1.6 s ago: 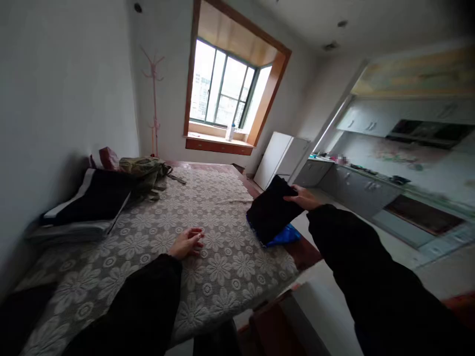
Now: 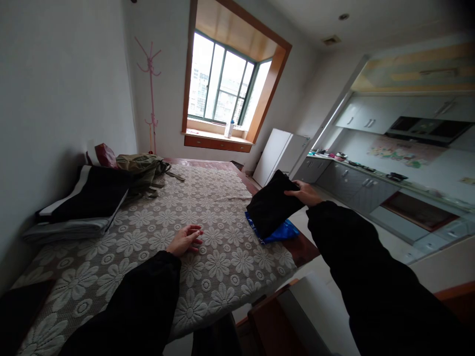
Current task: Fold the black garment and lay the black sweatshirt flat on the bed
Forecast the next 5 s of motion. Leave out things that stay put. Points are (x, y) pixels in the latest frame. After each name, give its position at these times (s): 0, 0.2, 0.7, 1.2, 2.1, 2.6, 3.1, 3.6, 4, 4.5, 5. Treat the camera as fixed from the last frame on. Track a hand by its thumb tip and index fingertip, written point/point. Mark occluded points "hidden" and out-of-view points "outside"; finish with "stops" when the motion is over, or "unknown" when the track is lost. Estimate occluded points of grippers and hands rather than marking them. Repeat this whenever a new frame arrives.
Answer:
plain black folded garment: (273, 205) (271, 208) (275, 214) (276, 212) (277, 208) (275, 216) (276, 222) (275, 223) (290, 226) stops
left hand: (204, 231)/(201, 230) (204, 231)/(201, 230) (204, 232)/(202, 230) (204, 232)/(201, 230) (204, 232)/(202, 230) (204, 232)/(202, 231) (204, 233)/(202, 230) (204, 232)/(202, 230) (205, 233)/(202, 231) (203, 233)/(202, 231) (177, 218)/(179, 213)
right hand: (285, 193)/(287, 187) (283, 195)/(286, 189) (288, 202)/(291, 197) unknown

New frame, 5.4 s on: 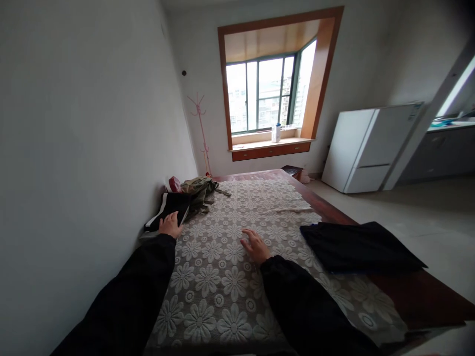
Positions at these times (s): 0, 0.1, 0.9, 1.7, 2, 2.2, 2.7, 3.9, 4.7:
black sweatshirt with red logo and white hem: (171, 207) (171, 207) (216, 237) (236, 259) (233, 272) (233, 271) (227, 264) (233, 250) (236, 249)
left hand: (184, 225)/(182, 213) (181, 225)/(179, 215) (201, 217)/(207, 220) (225, 245)/(229, 245) (218, 252)/(221, 250) (240, 281)/(233, 259) (169, 244)/(166, 246) (177, 256)/(182, 254) (187, 239)/(185, 235)
right hand: (242, 241)/(239, 233) (243, 239)/(241, 232) (244, 233)/(236, 234) (238, 266)/(237, 251) (233, 274)/(236, 251) (230, 280)/(232, 257) (293, 248)/(294, 241) (294, 240)/(290, 243) (291, 226)/(291, 221)

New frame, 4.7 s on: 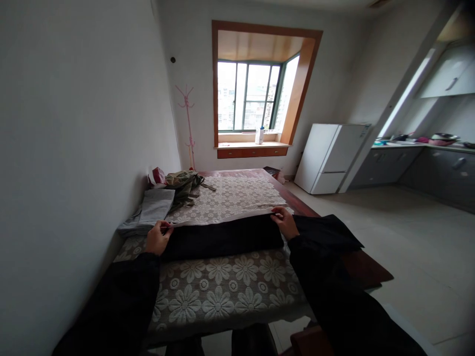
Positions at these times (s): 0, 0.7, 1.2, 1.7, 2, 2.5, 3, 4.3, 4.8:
black sweatshirt with red logo and white hem: (221, 237) (221, 270) (221, 271) (220, 266) (220, 267) (222, 251) (219, 238) (220, 249) (221, 274)
left hand: (174, 228)/(172, 225) (133, 324)/(134, 333) (170, 250)/(175, 248) (174, 236)/(174, 233) (174, 235)/(173, 234) (176, 190)/(175, 191) (188, 181)/(187, 182) (134, 320)/(141, 316) unknown
right hand: (271, 216)/(271, 212) (316, 288)/(319, 294) (270, 229)/(268, 230) (263, 227)/(262, 225) (264, 227)/(263, 225) (263, 189)/(263, 189) (244, 181)/(245, 180) (317, 294)/(309, 295) (368, 350)/outside

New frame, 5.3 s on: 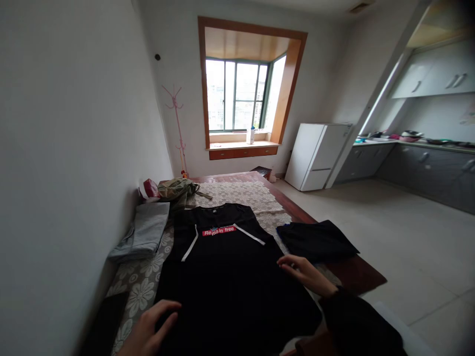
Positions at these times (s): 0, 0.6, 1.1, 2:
left hand: (179, 302)/(184, 296) (184, 260)/(186, 252) (192, 229)/(185, 222) (198, 225)/(182, 221)
right hand: (282, 264)/(277, 264) (263, 239)/(259, 231) (239, 219)/(246, 211) (234, 218)/(248, 210)

